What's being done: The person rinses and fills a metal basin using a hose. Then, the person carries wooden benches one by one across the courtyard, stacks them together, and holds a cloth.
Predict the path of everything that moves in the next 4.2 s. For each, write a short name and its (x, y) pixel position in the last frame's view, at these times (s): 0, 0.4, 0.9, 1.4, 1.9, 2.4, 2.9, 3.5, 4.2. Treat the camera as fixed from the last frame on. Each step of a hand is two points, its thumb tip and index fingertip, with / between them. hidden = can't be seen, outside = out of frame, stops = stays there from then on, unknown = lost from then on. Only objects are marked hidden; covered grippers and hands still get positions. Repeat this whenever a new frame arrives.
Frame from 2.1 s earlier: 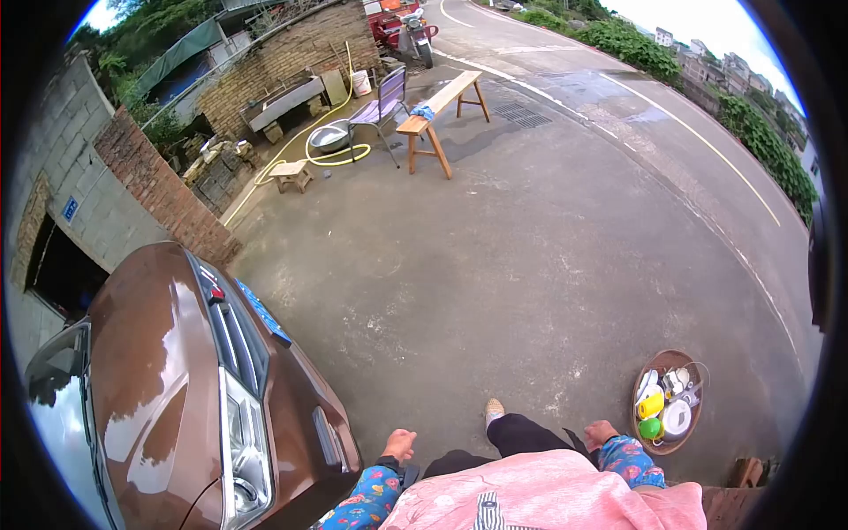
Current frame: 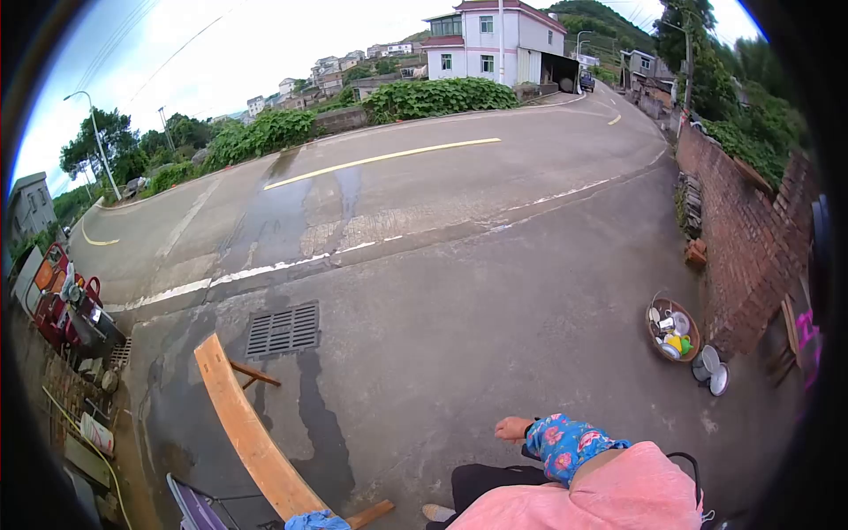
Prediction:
long wooden bench: (276, 480) (276, 480) (276, 480) (251, 438) (250, 423) (250, 419) (257, 409) (298, 427) (331, 389)
blue cloth: (315, 522) (315, 522) (315, 522) (270, 489) (270, 466) (270, 470) (269, 463) (299, 488) (319, 445)

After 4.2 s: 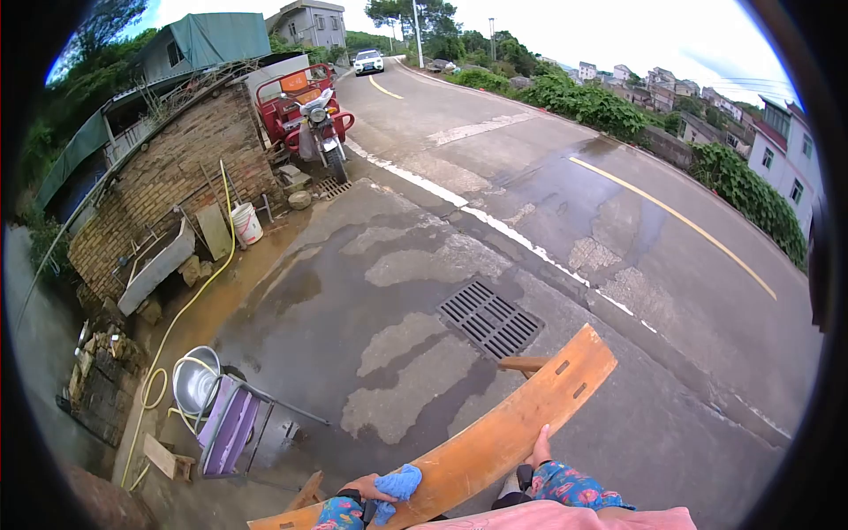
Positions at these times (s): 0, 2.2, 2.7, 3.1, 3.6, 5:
long wooden bench: (464, 464) (481, 520) outside outside hidden hidden
blue cloth: (396, 486) (507, 509) outside outside hidden hidden
left hand: (393, 500)/(392, 492) (492, 499)/(515, 484) outside outside unknown

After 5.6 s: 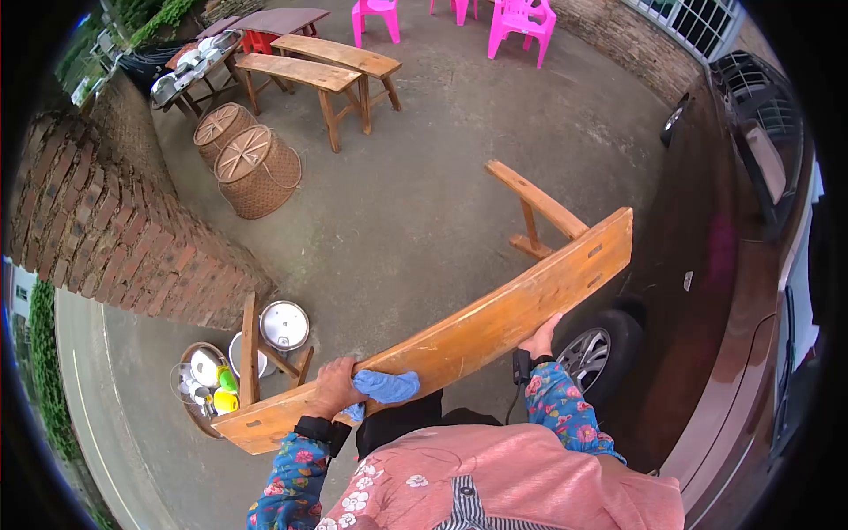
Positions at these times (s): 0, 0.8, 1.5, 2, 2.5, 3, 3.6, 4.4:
long wooden bench: (448, 352) (470, 202) (427, 107) (374, 92) (377, 77) (386, 90) (388, 92) (389, 79)
blue cloth: (384, 387) (468, 146) (411, 67) (390, 38) (379, 35) (383, 26) (390, 25) (288, 66)
left hand: (372, 390)/(361, 365) (456, 148)/(445, 136) (404, 70)/(391, 66) (386, 40)/(376, 40) (376, 38)/(368, 38) (383, 31)/(371, 26) (392, 31)/(383, 26) (282, 58)/(276, 65)
right hand: (560, 311)/(535, 302) (553, 142)/(534, 144) (460, 36)/(448, 43) (383, 18)/(372, 27) (370, 20)/(374, 32) (364, 14)/(368, 27) (383, 31)/(376, 33) (381, 33)/(375, 34)

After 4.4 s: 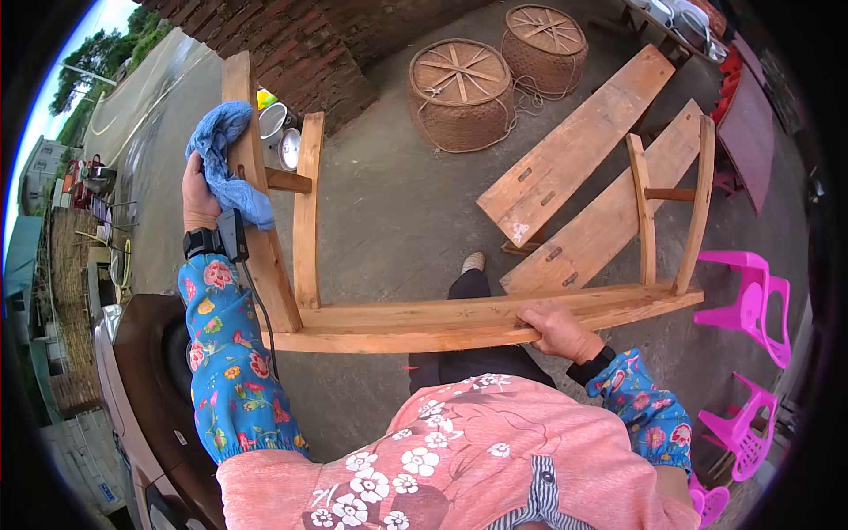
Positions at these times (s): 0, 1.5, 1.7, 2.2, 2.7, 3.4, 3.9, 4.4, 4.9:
long wooden bench: (484, 322) (618, 246) (636, 234) (656, 127) (639, 50) (565, 119) (538, 168) stops
blue cloth: (225, 156) (201, 180) (196, 221) (303, 237) (362, 205) (420, 273) (424, 276) (425, 400) (395, 437)
left hand: (201, 151)/(218, 139) (183, 158)/(192, 159) (180, 192)/(191, 187) (276, 201)/(292, 189) (329, 160)/(331, 162) (352, 248)/(355, 224) (386, 277)/(401, 256) (402, 392)/(409, 373) (363, 429)/(383, 417)
right hand: (533, 336)/(524, 322) (699, 211)/(702, 216) (717, 204)/(718, 208) (723, 78)/(725, 81) (697, 46)/(698, 48) (677, 126)/(675, 130) (634, 294)/(630, 291) (447, 386)/(437, 379) (396, 407)/(391, 414)

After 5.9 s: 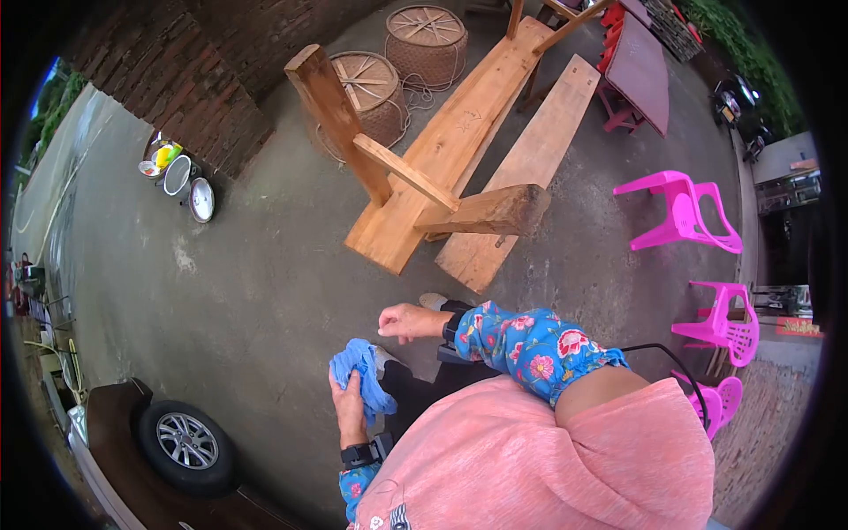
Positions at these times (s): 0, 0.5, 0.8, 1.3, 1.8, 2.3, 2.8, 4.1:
long wooden bench: (464, 126) (470, 116) (471, 116) (515, 139) (527, 144) (526, 138) stops
blue cloth: (360, 375) (306, 350) (303, 232) (477, 220) (518, 244) (340, 355) (251, 375) (110, 224)
left hand: (351, 374)/(336, 361) (298, 337)/(281, 317) (316, 220)/(280, 185) (504, 207)/(493, 182) (535, 244)/(522, 208) (333, 337)/(322, 318) (246, 381)/(236, 365) (105, 233)/(111, 229)
right hand: (382, 332)/(385, 330) (453, 235)/(488, 200) (460, 227)/(483, 204) (594, 267)/(615, 242) (623, 265)/(635, 248) (400, 335)/(389, 312) (253, 352)/(244, 340) (106, 214)/(112, 207)

